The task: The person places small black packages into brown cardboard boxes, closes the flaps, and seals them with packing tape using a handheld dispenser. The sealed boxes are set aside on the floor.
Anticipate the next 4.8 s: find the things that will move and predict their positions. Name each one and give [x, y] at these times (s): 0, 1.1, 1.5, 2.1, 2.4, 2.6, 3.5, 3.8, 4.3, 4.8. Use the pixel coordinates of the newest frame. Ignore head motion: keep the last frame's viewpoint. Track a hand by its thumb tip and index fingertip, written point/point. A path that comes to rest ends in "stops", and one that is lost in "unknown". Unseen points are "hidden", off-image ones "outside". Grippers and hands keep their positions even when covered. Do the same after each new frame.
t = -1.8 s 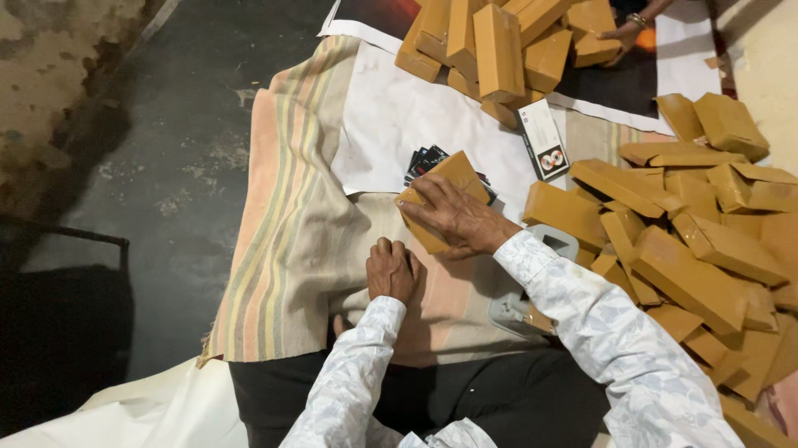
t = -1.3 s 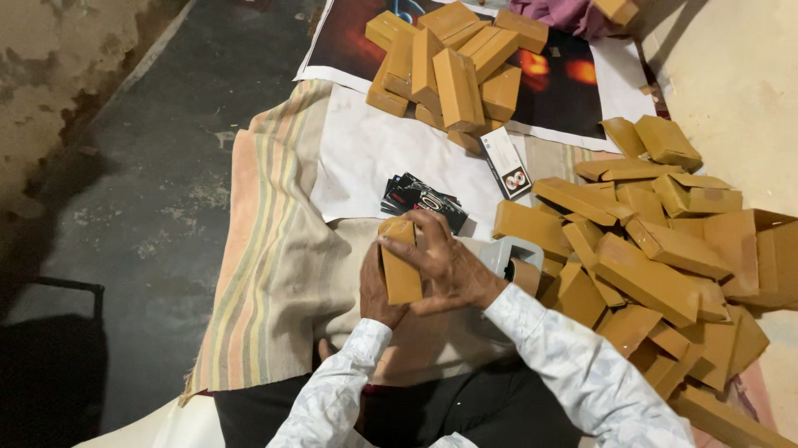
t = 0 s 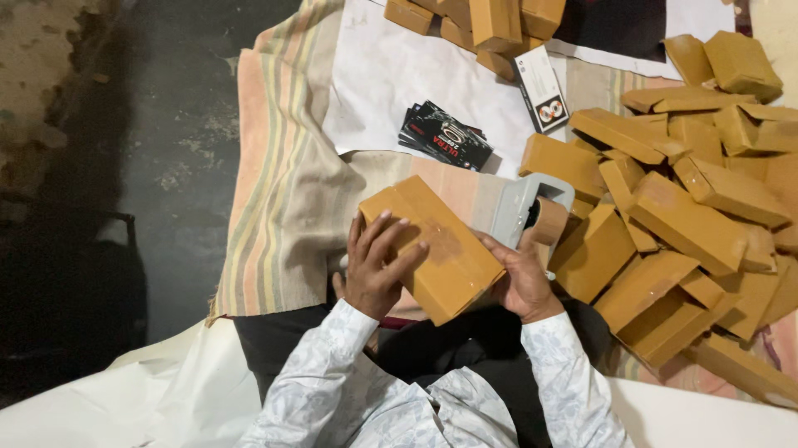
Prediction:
brown cardboard box: [431, 249] [428, 188] [472, 154] hidden hidden hidden hidden hidden hidden hidden
black ULTRA package with white back: [541, 90] [541, 90] [541, 90] [541, 90] [541, 90] [527, 94] [444, 135] [426, 147] [435, 155] [435, 155]
left hand: [403, 260]/[420, 243] [414, 201]/[414, 188] [427, 201]/[409, 178] [423, 213]/[407, 182] [423, 211]/[412, 181] [418, 213]/[410, 184] [418, 213]/[409, 182] [423, 214]/[414, 182] [427, 218]/[418, 189] [428, 222]/[419, 199]
right hand: [512, 241]/[472, 233] [458, 250]/[492, 210] [499, 209]/[506, 191] [538, 37]/[531, 43] [499, 122]/[500, 125] [518, 140]/[518, 129] [474, 136]/[477, 124] [427, 174]/[425, 125] [499, 126]/[477, 106] [439, 326]/[450, 336]

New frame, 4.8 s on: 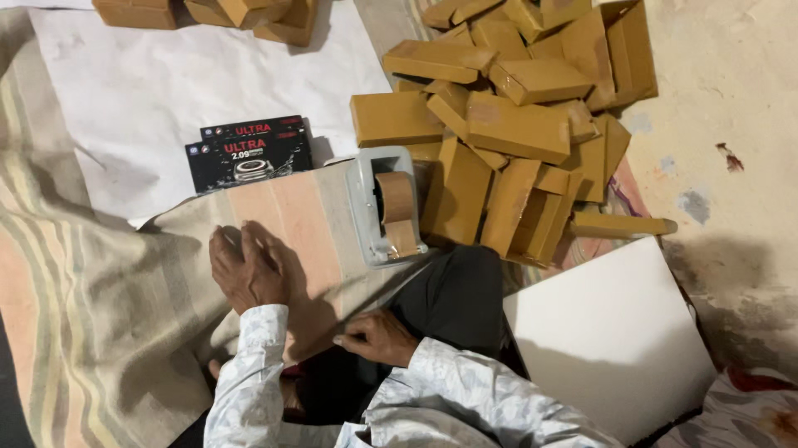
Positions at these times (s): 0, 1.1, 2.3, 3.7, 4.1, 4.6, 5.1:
black ULTRA package with white back: [249, 163] [249, 163] [249, 163] [236, 145] [252, 149] [264, 261] [244, 279]
brown cardboard box with flaps: [623, 55] [623, 55] [237, 263] [246, 269] [248, 265] [279, 246] [285, 240]
left hand: [268, 246]/[243, 227] [271, 251]/[247, 225] [215, 284]/[169, 260] [166, 318]/[164, 308] [164, 313]/[160, 296] [206, 287]/[207, 290] [225, 283]/[224, 285]
right hand: [334, 345]/[352, 344] [601, 93]/[619, 87] [253, 328]/[243, 306] [254, 168]/[247, 120] [280, 142]/[281, 116] [262, 220]/[271, 203] [238, 250]/[248, 236]

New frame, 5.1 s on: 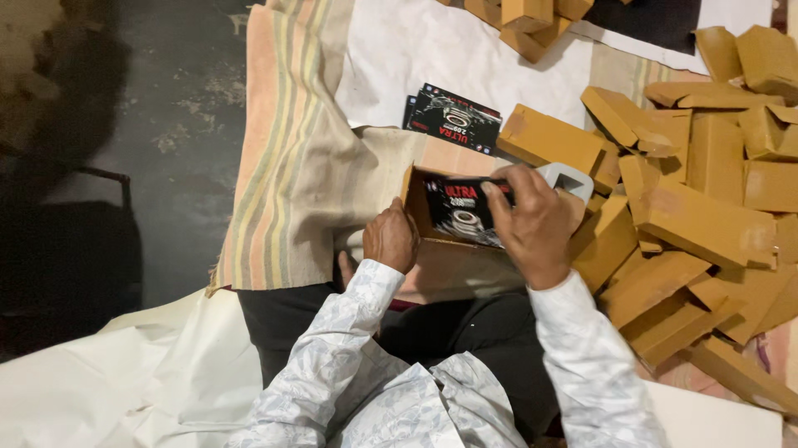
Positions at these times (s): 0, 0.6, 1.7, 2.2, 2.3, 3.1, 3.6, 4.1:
black ULTRA package with white back: [470, 209] [444, 202] [420, 202] [438, 206] [448, 205] hidden hidden hidden
brown cardboard box with flaps: [461, 212] [453, 202] [435, 199] [442, 206] [440, 204] [446, 203] [443, 210] [447, 192]
left hand: [408, 216]/[403, 218] [392, 210]/[385, 221] [378, 213]/[367, 177] [407, 229]/[412, 199] [394, 225]/[413, 177] [430, 221]/[413, 192] [458, 258]/[452, 196] [464, 240]/[487, 185]
right hand: [490, 185]/[502, 180] [462, 197]/[510, 149] [444, 219]/[468, 149] [456, 219]/[476, 166] [494, 194]/[512, 169] [458, 215]/[502, 190] [456, 228]/[478, 187] [582, 257]/[583, 255]

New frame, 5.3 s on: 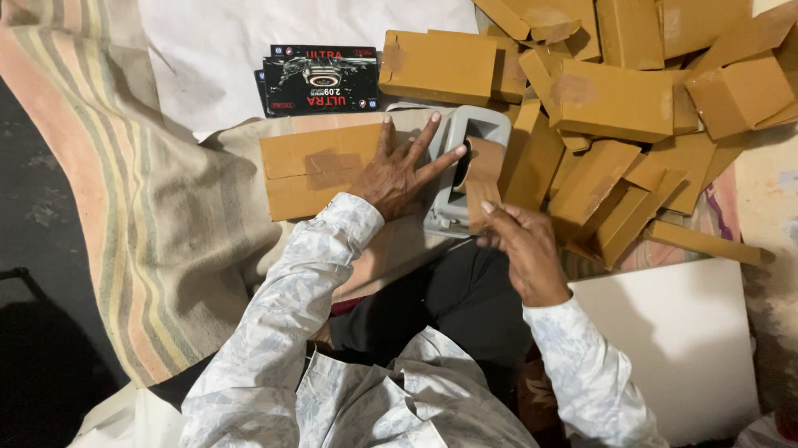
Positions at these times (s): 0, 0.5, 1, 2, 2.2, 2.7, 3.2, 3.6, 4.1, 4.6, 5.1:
strip of brown tape: [483, 204] [476, 231] [470, 235] [438, 253] [412, 272] [370, 235] [320, 164] [329, 165] stops
left hand: [422, 197]/[463, 147] [431, 255]/[454, 151] [435, 246]/[454, 145] [436, 244]/[458, 146] [439, 249]/[465, 147] [366, 228]/[297, 174] [346, 218]/[288, 166] [333, 209]/[290, 160] [320, 206]/[278, 161] [302, 137]/[290, 137] [294, 118]/[268, 133]
right hand: [490, 207]/[481, 217] [479, 239]/[469, 241] [470, 251]/[457, 262] [432, 259]/[429, 256] [416, 276]/[411, 264] [382, 221]/[381, 230] [329, 161]/[358, 155] [372, 145]/[420, 126] [324, 232]/[353, 160] [309, 137]/[321, 133] [350, 136]/[373, 105]

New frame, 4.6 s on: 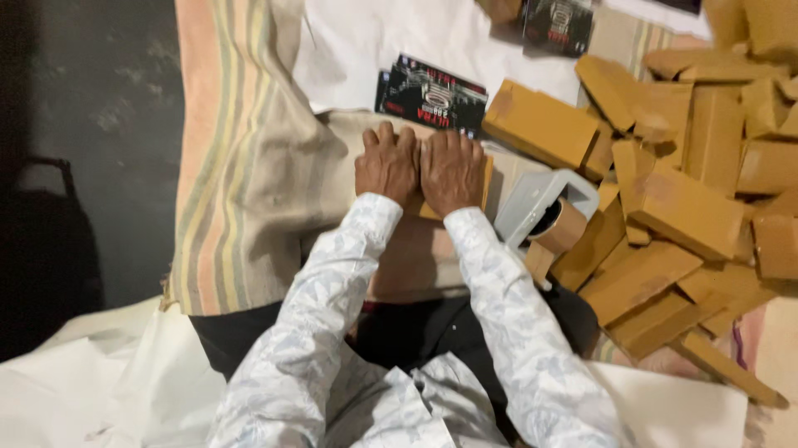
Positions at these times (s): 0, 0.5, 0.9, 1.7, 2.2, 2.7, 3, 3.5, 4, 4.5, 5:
brown cardboard box with flaps: [433, 178] [429, 178] [434, 180] [421, 186] [409, 201] [400, 190] [406, 182] [418, 189] [403, 199] [425, 195] [429, 199]
left hand: [420, 146]/[407, 142] [417, 128]/[386, 131] [400, 158]/[381, 122] [414, 221]/[382, 203] [447, 141]/[426, 134] [454, 167]/[445, 143] [433, 184]/[386, 143] [449, 189]/[386, 140] [298, 163]/[333, 155] [364, 173]/[365, 173] [368, 173]/[368, 176]
right hand: [424, 148]/[432, 148] [457, 160]/[486, 141] [439, 193]/[481, 170] [440, 168]/[462, 134] [442, 220]/[454, 194] [445, 217]/[452, 198] [435, 197]/[448, 167] [433, 238]/[455, 199] [447, 249]/[433, 215] [379, 177]/[384, 151] [375, 171]/[387, 175]

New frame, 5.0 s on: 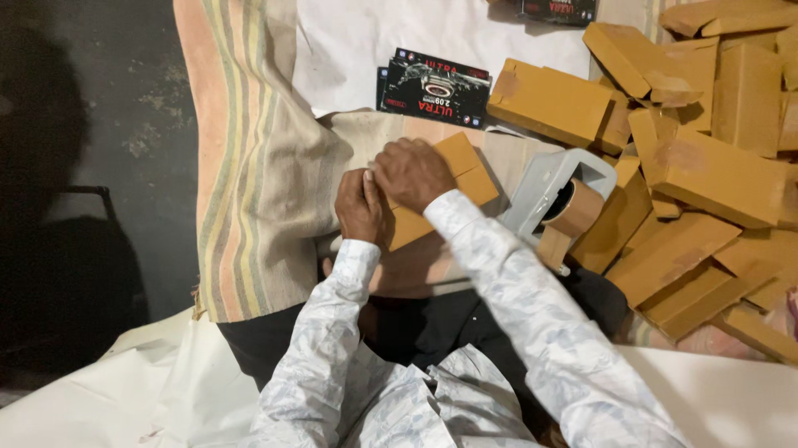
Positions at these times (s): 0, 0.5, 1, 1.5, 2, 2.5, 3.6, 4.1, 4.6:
brown cardboard box with flaps: [433, 190] [417, 178] [419, 147] [415, 174] [438, 176] [439, 179] [448, 178] [438, 180] [436, 180]
left hand: [368, 171]/[370, 174] [355, 178]/[355, 187] [396, 177]/[366, 167] [397, 178]/[345, 152] [412, 161]/[379, 129] [416, 137]/[401, 139] [443, 234]/[435, 136] [432, 221]/[433, 138] [437, 223]/[433, 141]
right hand: [376, 167]/[389, 171] [468, 148]/[485, 136] [432, 198]/[451, 177] [462, 172]/[486, 138] [446, 178]/[480, 142] [421, 138]/[433, 143] [469, 156]/[492, 138] [424, 213]/[447, 154] [431, 196]/[456, 150]

